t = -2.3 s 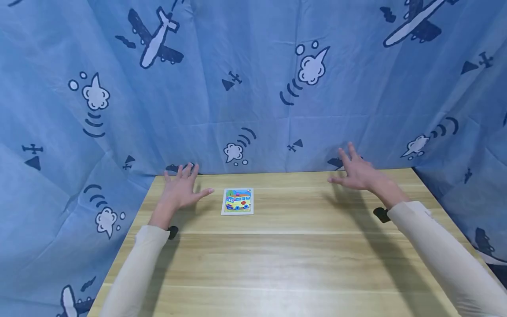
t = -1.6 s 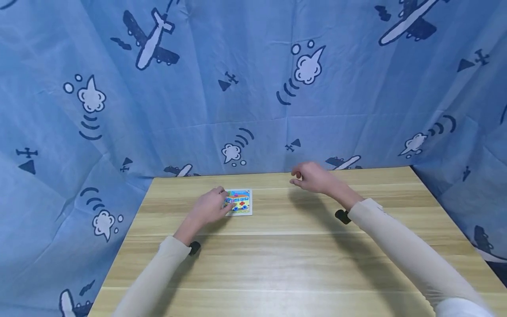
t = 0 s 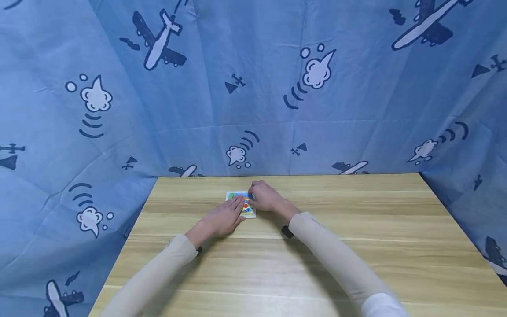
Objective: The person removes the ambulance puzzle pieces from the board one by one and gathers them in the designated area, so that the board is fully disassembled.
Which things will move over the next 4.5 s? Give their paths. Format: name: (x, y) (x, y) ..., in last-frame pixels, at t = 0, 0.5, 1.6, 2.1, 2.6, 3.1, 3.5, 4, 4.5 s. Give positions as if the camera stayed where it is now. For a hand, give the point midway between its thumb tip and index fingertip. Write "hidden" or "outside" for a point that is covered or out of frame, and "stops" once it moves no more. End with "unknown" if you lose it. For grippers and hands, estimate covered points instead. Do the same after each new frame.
blue and orange corner puzzle piece: (250, 196) (249, 197) (248, 197) (251, 194) (262, 189) (285, 187) (307, 187) (329, 191) (339, 196)
right hand: (257, 199) (257, 199) (257, 197) (259, 192) (271, 187) (296, 185) (317, 184) (339, 188) (350, 192)

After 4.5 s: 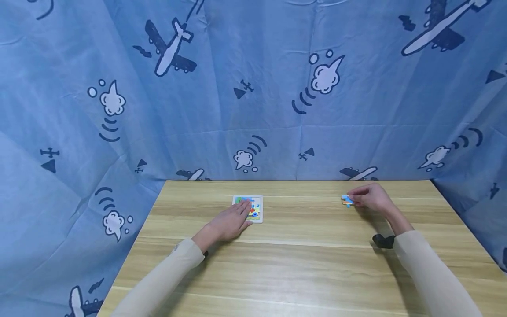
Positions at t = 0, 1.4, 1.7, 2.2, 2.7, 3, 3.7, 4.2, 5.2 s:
right hand: (358, 196) (360, 196) (348, 189) (307, 186) (277, 194) (267, 198) (258, 199) (259, 200) (258, 196)

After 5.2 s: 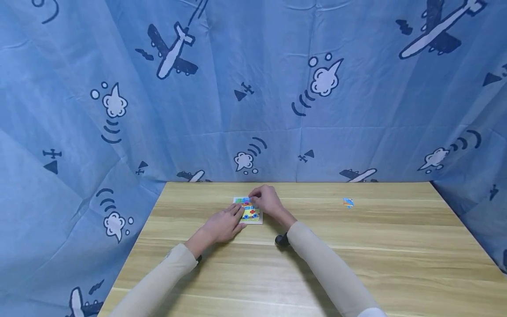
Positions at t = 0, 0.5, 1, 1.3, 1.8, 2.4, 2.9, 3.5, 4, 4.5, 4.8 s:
blue and red puzzle piece: (247, 201) (259, 198) (282, 192) (298, 191) (318, 196) (326, 201) stops
right hand: (259, 197) (271, 195) (294, 189) (310, 188) (330, 192) (338, 197) (341, 198) (340, 199) (326, 192) (291, 196) (274, 200)

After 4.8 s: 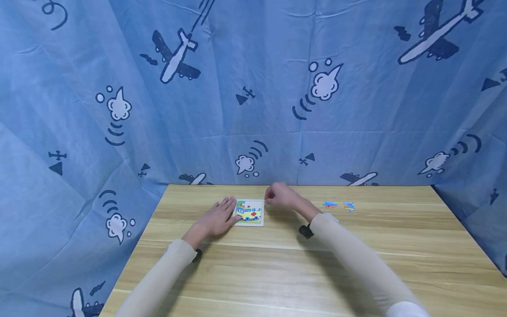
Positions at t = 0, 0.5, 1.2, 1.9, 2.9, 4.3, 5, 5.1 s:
right hand: (275, 203) (258, 203) (254, 205) stops

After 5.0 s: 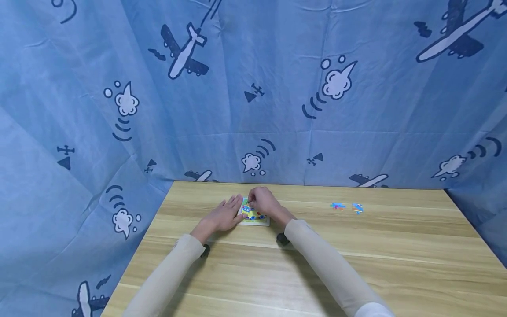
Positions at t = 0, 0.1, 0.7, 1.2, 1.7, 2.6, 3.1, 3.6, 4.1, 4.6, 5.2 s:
green corner puzzle piece: (246, 203) (246, 203) (248, 201) (266, 196) (291, 196) (318, 204) stops
right hand: (258, 203) (258, 202) (258, 197) (279, 193) (303, 193) (330, 199) (331, 202) (331, 202) (329, 199) (303, 197) (276, 208)

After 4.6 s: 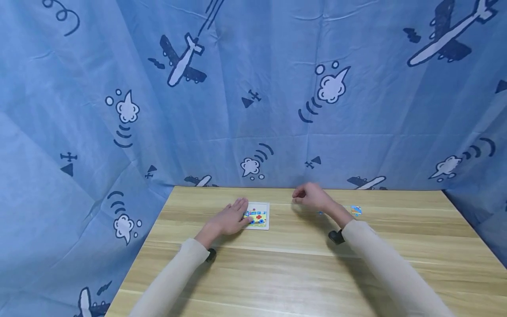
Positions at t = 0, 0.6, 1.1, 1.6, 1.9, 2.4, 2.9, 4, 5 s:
yellow puzzle piece with blue windows: (262, 215) (262, 215) (262, 215) (261, 215) (261, 215) (261, 215) (261, 214) (289, 207) (345, 214)
right hand: (301, 200) (275, 211) (272, 214) (271, 214) (271, 213) (271, 211) (272, 213) (301, 203) (357, 213)

